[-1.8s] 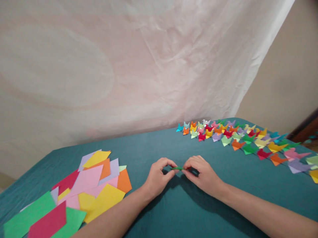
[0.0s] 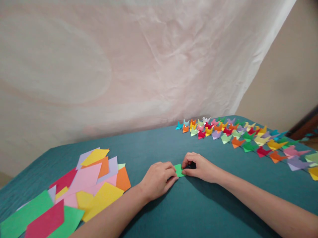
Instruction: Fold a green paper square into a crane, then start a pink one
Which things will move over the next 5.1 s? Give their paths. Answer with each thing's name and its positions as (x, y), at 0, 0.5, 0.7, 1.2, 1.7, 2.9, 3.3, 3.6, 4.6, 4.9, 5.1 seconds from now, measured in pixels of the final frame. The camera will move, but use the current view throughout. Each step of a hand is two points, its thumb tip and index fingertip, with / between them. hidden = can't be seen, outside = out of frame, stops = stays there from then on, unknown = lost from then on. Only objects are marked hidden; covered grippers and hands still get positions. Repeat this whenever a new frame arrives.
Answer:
left hand: (177, 178)/(177, 180) (177, 174)/(177, 176) (177, 174)/(177, 175) (176, 172)/(176, 175) (176, 171)/(175, 174) (192, 202)/(180, 173) (192, 202)/(180, 173) (191, 202)/(181, 173) (188, 201)/(181, 173) (185, 199)/(180, 173) (186, 198)/(180, 173)

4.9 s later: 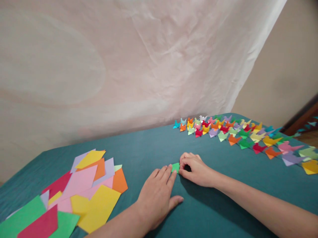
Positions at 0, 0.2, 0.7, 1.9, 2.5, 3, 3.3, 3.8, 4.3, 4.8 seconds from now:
left hand: (183, 199)/(178, 173) (183, 198)/(178, 173) (184, 197)/(178, 173) (184, 198)/(177, 172) (184, 198)/(177, 173) (184, 197)/(177, 173) (184, 197)/(177, 173) (184, 197)/(177, 173) (181, 193)/(176, 173) (176, 189)/(172, 172)
right hand: (181, 170)/(183, 173) (180, 170)/(183, 173) (182, 168)/(183, 170) (188, 178)/(180, 176) (197, 180)/(180, 176) (189, 180)/(182, 177) (192, 179)/(184, 178) (190, 174)/(180, 174) (186, 181)/(177, 176) (187, 177)/(180, 177)

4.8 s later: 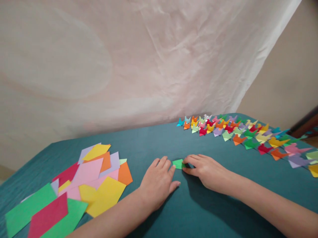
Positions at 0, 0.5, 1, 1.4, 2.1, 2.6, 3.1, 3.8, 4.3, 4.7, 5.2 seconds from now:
left hand: (180, 183)/(176, 168) (181, 181)/(177, 170) (179, 169)/(177, 170) stops
right hand: (190, 173)/(183, 172) (191, 169)/(186, 173) (188, 165)/(185, 164) (187, 166)/(185, 167) stops

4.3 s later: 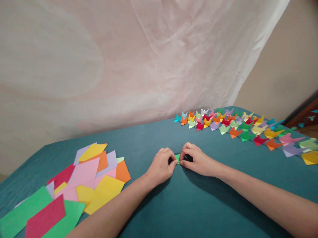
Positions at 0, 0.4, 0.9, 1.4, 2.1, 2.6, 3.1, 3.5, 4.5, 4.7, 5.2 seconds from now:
left hand: (177, 162)/(176, 164) (177, 162)/(176, 164) (178, 163)/(178, 163) (178, 163)/(178, 164) (177, 162)/(177, 163) (178, 162)/(178, 163) (178, 163)/(179, 162) (177, 162)/(179, 162) (177, 162)/(179, 155) stops
right hand: (182, 162)/(182, 162) (184, 163)/(184, 164) (183, 161)/(183, 163) (181, 161)/(180, 162) (182, 163)/(181, 163) (182, 162)/(181, 162) (186, 161)/(179, 161) (198, 167)/(178, 163) (190, 166)/(179, 167) (190, 167)/(181, 168) (196, 162)/(183, 166)

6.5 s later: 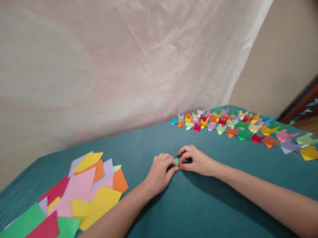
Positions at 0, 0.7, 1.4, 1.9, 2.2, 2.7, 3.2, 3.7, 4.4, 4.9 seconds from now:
left hand: (178, 169)/(178, 170) (178, 170)/(178, 171) (178, 169)/(179, 171) (179, 169)/(179, 171) (178, 168)/(178, 170) (177, 168)/(177, 168) (176, 168)/(175, 163) stops
right hand: (181, 167)/(180, 167) (180, 169)/(180, 168) (181, 169)/(181, 166) (182, 167)/(181, 165) (183, 168)/(183, 168) (183, 168)/(183, 169) (183, 168)/(183, 169) (187, 166)/(180, 169) (183, 175)/(179, 175) (183, 176)/(182, 178)

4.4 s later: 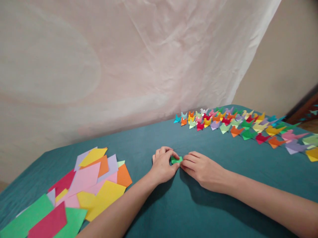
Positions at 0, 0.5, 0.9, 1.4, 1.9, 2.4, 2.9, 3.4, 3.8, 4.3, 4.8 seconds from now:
left hand: (178, 164)/(178, 159) (179, 164)/(178, 160) (178, 164)/(178, 160) (178, 164)/(178, 160) (178, 165)/(175, 153) (177, 164)/(173, 145) unknown
right hand: (186, 172)/(181, 171) (186, 172)/(185, 174) (192, 162)/(184, 169) (189, 165)/(182, 169) (186, 169)/(181, 170) (186, 169)/(182, 171) (186, 170)/(182, 171) (185, 170)/(182, 171) (185, 170)/(181, 171) (185, 170)/(182, 171) (188, 168)/(188, 174)

